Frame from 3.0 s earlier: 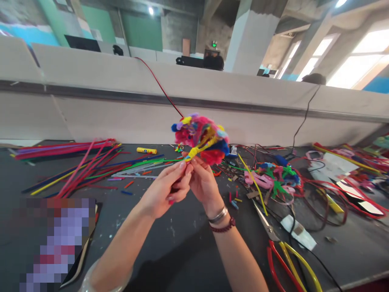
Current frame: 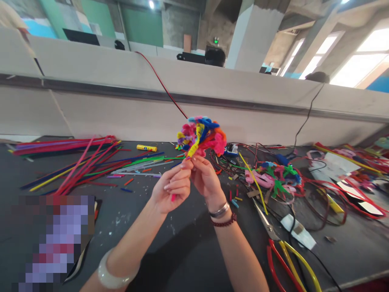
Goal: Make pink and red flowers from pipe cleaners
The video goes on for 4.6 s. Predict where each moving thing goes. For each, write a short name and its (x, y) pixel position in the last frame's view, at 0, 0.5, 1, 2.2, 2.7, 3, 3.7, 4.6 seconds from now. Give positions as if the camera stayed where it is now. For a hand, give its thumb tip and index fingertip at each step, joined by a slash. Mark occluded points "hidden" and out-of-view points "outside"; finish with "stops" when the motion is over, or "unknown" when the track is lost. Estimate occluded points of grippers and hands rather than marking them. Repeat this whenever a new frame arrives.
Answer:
multicolored pipe cleaner flower bouquet: (200, 140) (197, 140) (193, 144) (192, 136) (189, 139) (200, 135) (195, 135) (193, 145)

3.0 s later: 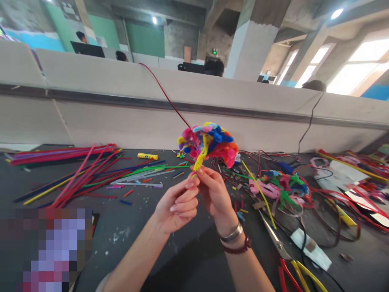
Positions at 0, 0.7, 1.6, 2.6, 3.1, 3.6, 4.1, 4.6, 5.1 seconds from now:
multicolored pipe cleaner flower bouquet: (205, 148) (201, 148) (198, 157) (203, 156) (215, 152) (210, 152) (203, 150) (216, 193) (199, 249)
left hand: (192, 177)/(190, 191) (191, 178)/(187, 189) (194, 177)/(193, 188) (191, 180)/(189, 190) (195, 179)/(187, 193) (201, 180)/(202, 196) (200, 177)/(201, 191) (204, 223)/(204, 241) (160, 239)/(174, 215)
right hand: (197, 171)/(196, 176) (197, 173)/(196, 177) (194, 172)/(192, 175) (194, 172)/(193, 169) (198, 173)/(197, 174) (199, 171)/(200, 178) (201, 169)/(197, 180) (204, 209)/(198, 202) (206, 252)/(206, 251)

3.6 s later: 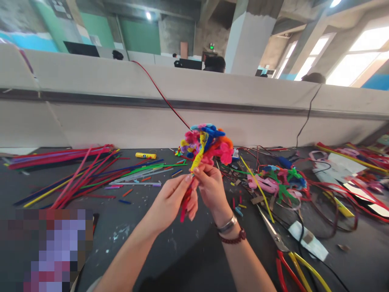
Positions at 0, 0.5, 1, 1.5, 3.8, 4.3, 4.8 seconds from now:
multicolored pipe cleaner flower bouquet: (204, 149) (196, 148) (211, 189) (195, 245) (177, 271) (189, 261) (192, 287)
left hand: (195, 177)/(196, 193) (194, 174)/(195, 188) (199, 220)/(200, 237) (156, 236)/(170, 213) unknown
right hand: (193, 169)/(194, 176) (195, 167)/(192, 177) (199, 206)/(193, 199) (202, 247)/(201, 246) (214, 267)/(202, 243) (220, 265)/(209, 233) (211, 267)/(198, 258)

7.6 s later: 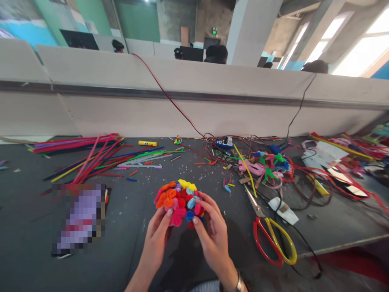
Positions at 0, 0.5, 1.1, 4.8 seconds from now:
multicolored pipe cleaner flower bouquet: (178, 203) (180, 202) (181, 207) (211, 198)
left hand: (170, 211)/(171, 200) (170, 211)/(170, 204) (173, 220)/(171, 209) (186, 213)/(189, 209)
right hand: (197, 219)/(197, 203) (194, 216)/(195, 199) (198, 222)/(200, 199) (207, 211)/(205, 207)

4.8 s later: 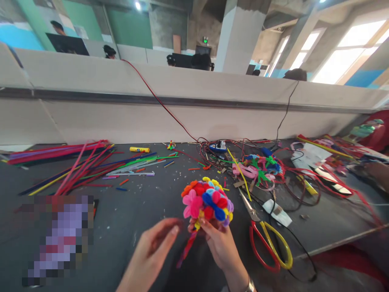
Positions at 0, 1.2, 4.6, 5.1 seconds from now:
multicolored pipe cleaner flower bouquet: (205, 206) (192, 202) (156, 205) (167, 218)
left hand: (179, 225)/(183, 220) (188, 236)/(192, 233) (163, 223)/(161, 219) unknown
right hand: (201, 220)/(199, 216) (192, 219)/(189, 215) unknown

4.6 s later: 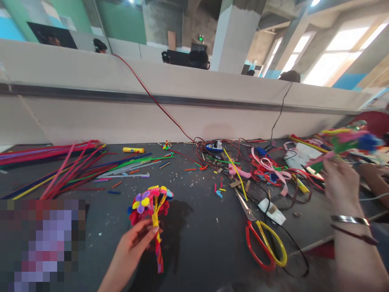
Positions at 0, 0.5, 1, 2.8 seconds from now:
multicolored pipe cleaner flower bouquet: (151, 209) (164, 223) (178, 240) (188, 230)

